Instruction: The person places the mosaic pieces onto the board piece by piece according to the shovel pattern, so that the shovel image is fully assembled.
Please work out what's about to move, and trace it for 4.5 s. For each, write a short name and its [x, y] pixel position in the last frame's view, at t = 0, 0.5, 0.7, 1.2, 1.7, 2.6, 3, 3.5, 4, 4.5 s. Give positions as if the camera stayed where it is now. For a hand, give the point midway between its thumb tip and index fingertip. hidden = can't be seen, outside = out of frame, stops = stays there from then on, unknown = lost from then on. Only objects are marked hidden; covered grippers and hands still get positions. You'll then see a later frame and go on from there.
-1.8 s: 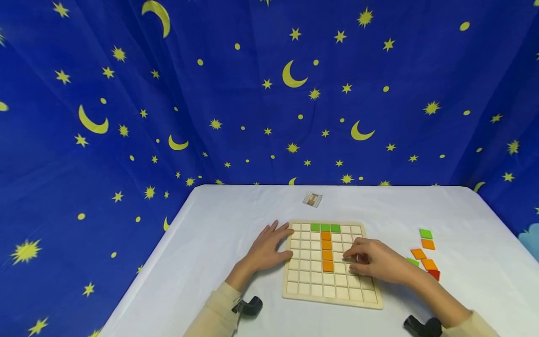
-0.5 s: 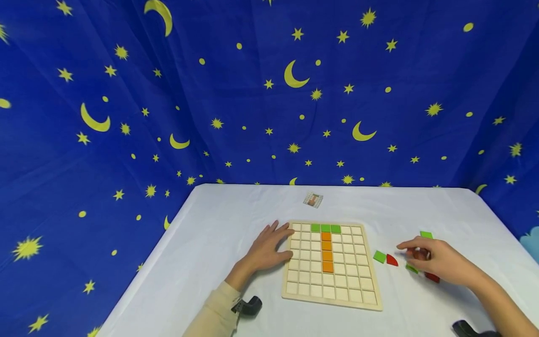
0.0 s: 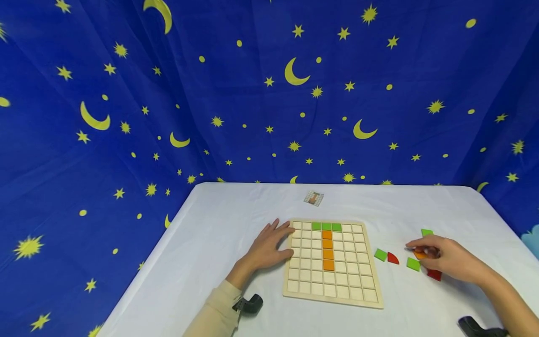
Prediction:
orange square tile: [420, 255] [420, 253] [420, 253] [419, 252] [411, 250] [380, 250] [366, 251] [352, 254] [338, 253] [321, 261]
right hand: [410, 256] [414, 257] [414, 256] [412, 255] [404, 252] [376, 251] [361, 253] [347, 255] [333, 254] [317, 263]

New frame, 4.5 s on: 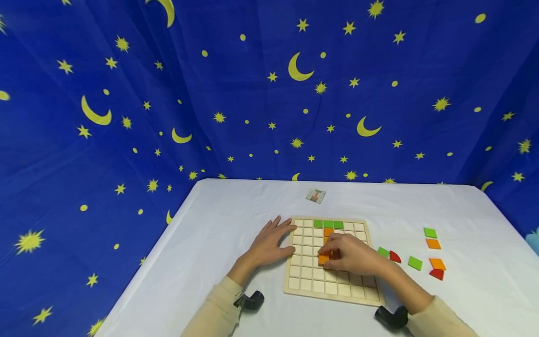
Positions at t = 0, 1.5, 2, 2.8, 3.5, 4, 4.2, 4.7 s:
right hand: [318, 261] [328, 261] [355, 256] [391, 252] [419, 246] [431, 246] stops

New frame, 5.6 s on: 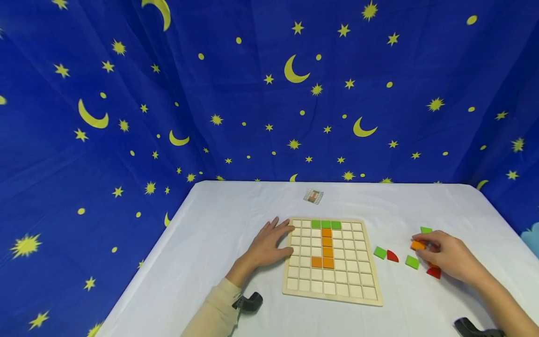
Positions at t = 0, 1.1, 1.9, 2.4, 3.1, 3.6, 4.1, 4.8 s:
orange square tile: [418, 245] [384, 246] [361, 252] [350, 256] [341, 263] stops
right hand: [413, 247] [381, 247] [356, 253] [345, 258] [336, 264] [335, 265] [341, 262] [366, 257]

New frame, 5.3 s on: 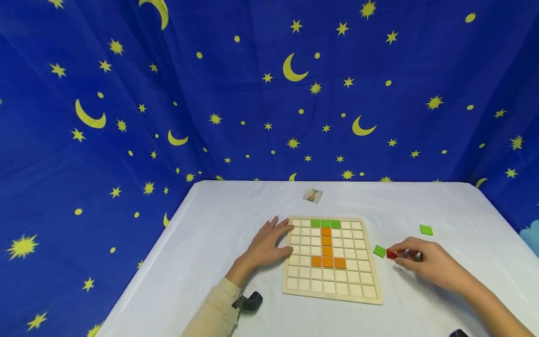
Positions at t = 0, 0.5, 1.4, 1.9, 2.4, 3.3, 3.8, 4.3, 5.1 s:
orange square tile: hidden hidden [434, 259] [432, 257] [430, 256] [403, 250] [385, 253] [368, 257] [343, 264]
right hand: [390, 257] [414, 255] [432, 261] [429, 261] [426, 259] [400, 250] [382, 254] [365, 259] [341, 265]

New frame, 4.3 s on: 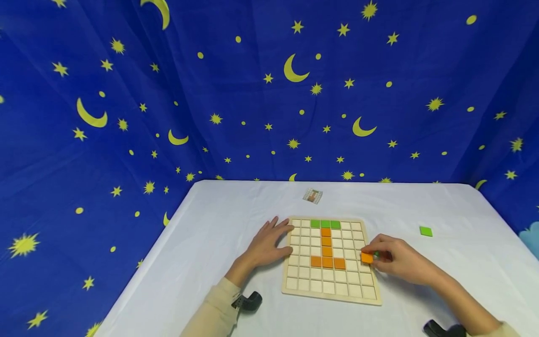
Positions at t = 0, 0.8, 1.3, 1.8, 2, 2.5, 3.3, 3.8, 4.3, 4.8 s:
orange square tile: [367, 257] [343, 264] [335, 268] [330, 270] [329, 272] stops
right hand: [365, 260] [341, 265] [332, 269] [327, 272] [326, 272] [325, 275] [326, 274] [334, 270] [349, 266] [364, 262]

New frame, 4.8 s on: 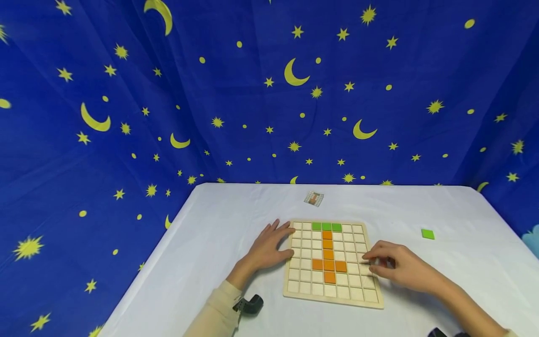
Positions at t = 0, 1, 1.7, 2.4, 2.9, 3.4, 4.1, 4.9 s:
green square tile: [381, 254] [381, 254] [381, 255] [381, 256] [378, 256] [366, 257] [346, 263] [332, 268]
right hand: [365, 264] [378, 255] [378, 256] [380, 257] [377, 257] [365, 259] [345, 264] [329, 270]

